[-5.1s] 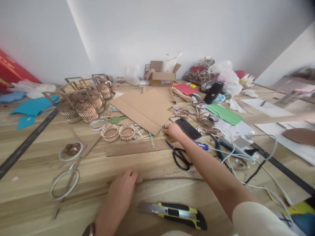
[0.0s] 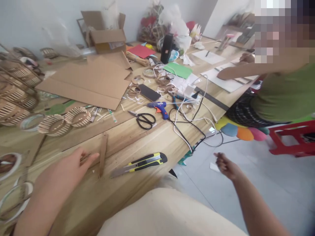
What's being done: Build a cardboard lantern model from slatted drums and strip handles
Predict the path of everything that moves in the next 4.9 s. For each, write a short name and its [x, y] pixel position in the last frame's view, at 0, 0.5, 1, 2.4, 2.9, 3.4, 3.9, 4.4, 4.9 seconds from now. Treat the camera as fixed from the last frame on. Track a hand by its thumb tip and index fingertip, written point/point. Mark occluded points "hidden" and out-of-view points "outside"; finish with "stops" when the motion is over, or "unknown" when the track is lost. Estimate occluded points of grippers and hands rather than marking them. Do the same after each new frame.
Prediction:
black-handled scissors: [142, 119] [142, 119] [142, 119] [140, 119] [130, 143] [108, 164] [108, 163] [120, 161] [118, 161]
short cardboard strip: [103, 155] [104, 154] [101, 151] [92, 142] [84, 144] [74, 147] [77, 145] [77, 145] [80, 144]
long narrow cardboard strip: hidden hidden [30, 192] [15, 195] stops
left hand: [93, 152]/[86, 160] [92, 175]/[86, 184] [103, 155]/[96, 158] [104, 148]/[103, 142] [96, 150]/[85, 138] [88, 152]/[72, 138] [91, 152]/[77, 135] [90, 153]/[77, 136] [96, 155]/[83, 135]

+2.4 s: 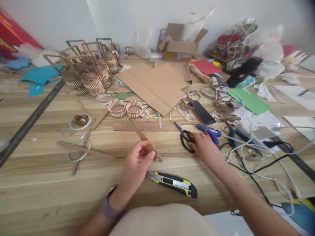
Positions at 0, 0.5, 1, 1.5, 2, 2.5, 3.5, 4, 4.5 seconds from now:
black-handled scissors: [185, 136] [188, 166] [167, 178] [166, 176] [168, 176] [168, 176] [165, 178] [163, 178] [162, 174]
short cardboard strip: [145, 140] [142, 139] [137, 139] [137, 138] [138, 138] [141, 139] [141, 144] stops
left hand: [154, 152]/[152, 144] [150, 151]/[143, 133] [147, 151]/[137, 131] [148, 152]/[139, 129] [147, 153]/[139, 129] [151, 157]/[144, 131] [143, 146]/[143, 163] [147, 151]/[144, 165] [146, 151]/[144, 166]
right hand: [190, 141]/[189, 136] [184, 170]/[176, 151] [164, 186]/[159, 178] [166, 186]/[160, 179] [159, 180]/[160, 178] [156, 179]/[160, 179] [155, 185]/[153, 171] [156, 183]/[152, 169] [152, 179]/[148, 168]

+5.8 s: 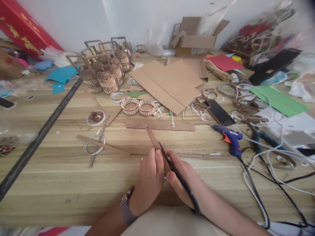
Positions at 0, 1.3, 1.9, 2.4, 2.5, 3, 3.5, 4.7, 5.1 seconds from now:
black-handled scissors: [176, 174] [173, 172] [171, 172] [168, 174] [168, 174] [168, 175] hidden [178, 163] [181, 166]
short cardboard strip: [159, 153] [159, 161] [160, 163] [158, 166] [158, 166] [158, 169] [161, 170] [141, 149] [132, 148]
left hand: [158, 151]/[162, 158] [153, 146]/[154, 157] [152, 146]/[154, 157] [148, 142]/[148, 155] [148, 143]/[148, 155] [149, 143]/[150, 156] [152, 146]/[152, 158] [162, 153]/[157, 158] [148, 137]/[146, 146]
right hand: [163, 174]/[156, 156] [162, 168]/[153, 156] [163, 170]/[153, 157] [161, 172]/[153, 159] [161, 172]/[152, 160] [160, 174]/[153, 162] unknown

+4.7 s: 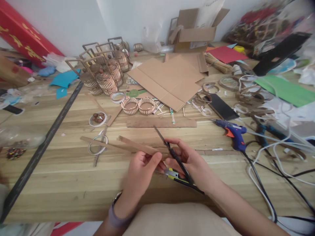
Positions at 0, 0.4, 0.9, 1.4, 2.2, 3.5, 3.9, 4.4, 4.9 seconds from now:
black-handled scissors: [177, 159] [180, 163] [178, 161] [179, 162] [197, 163] [185, 165] [186, 172] [187, 174] [186, 177]
short cardboard strip: [140, 147] [131, 147] [139, 152] [141, 148] [164, 164] [148, 145] [149, 147] [152, 147] [154, 149]
left hand: [161, 150]/[157, 155] [147, 135]/[146, 144] [156, 140]/[156, 146] [158, 140]/[156, 146] [164, 161]/[173, 177] [168, 153]/[164, 157] [170, 155]/[166, 158] [171, 156]/[166, 160] [171, 158]/[167, 162]
right hand: [166, 158]/[164, 142] [179, 160]/[168, 160] [175, 155]/[164, 158] [175, 154]/[169, 163] [192, 163]/[184, 167] [169, 168]/[175, 159] [169, 179]/[177, 168] [169, 182]/[183, 177] [171, 182]/[186, 183]

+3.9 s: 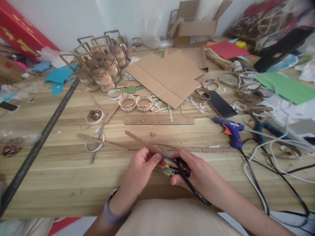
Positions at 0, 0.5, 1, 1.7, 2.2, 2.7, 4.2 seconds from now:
short cardboard strip: [145, 144] [148, 144] [150, 146] [152, 146] [152, 147] [152, 148] [157, 150]
left hand: [165, 152]/[162, 155] [166, 153]/[162, 157] [167, 155]/[163, 159] [163, 150]/[161, 159] [162, 151]/[160, 160] [160, 152]/[159, 160] [168, 155]/[166, 162]
right hand: [164, 176]/[173, 165] [164, 179]/[178, 174] [166, 179]/[181, 180] [165, 181]/[181, 178] [165, 184]/[182, 179] [164, 186]/[179, 177] [165, 178]/[176, 175]

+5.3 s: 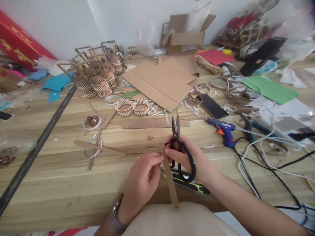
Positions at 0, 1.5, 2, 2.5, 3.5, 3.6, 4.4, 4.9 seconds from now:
black-handled scissors: [180, 147] [179, 176] [180, 175] [180, 176] [180, 177] [180, 177] [179, 177] [179, 180]
short cardboard strip: [170, 179] [163, 161] [163, 163] [163, 166] [164, 169] [165, 171] [166, 173] [166, 175]
left hand: [159, 162]/[164, 158] [160, 156]/[159, 158] [155, 154]/[154, 158] [156, 157]/[156, 160] [159, 161]/[158, 165] [160, 161]/[159, 166] [156, 160]/[157, 165] [157, 163]/[158, 166]
right hand: [163, 150]/[166, 143] [166, 195]/[179, 180] [166, 188]/[179, 175] [167, 199]/[179, 179] [165, 198]/[177, 182] [164, 196]/[177, 181] [165, 191]/[179, 180] [165, 194]/[177, 180]

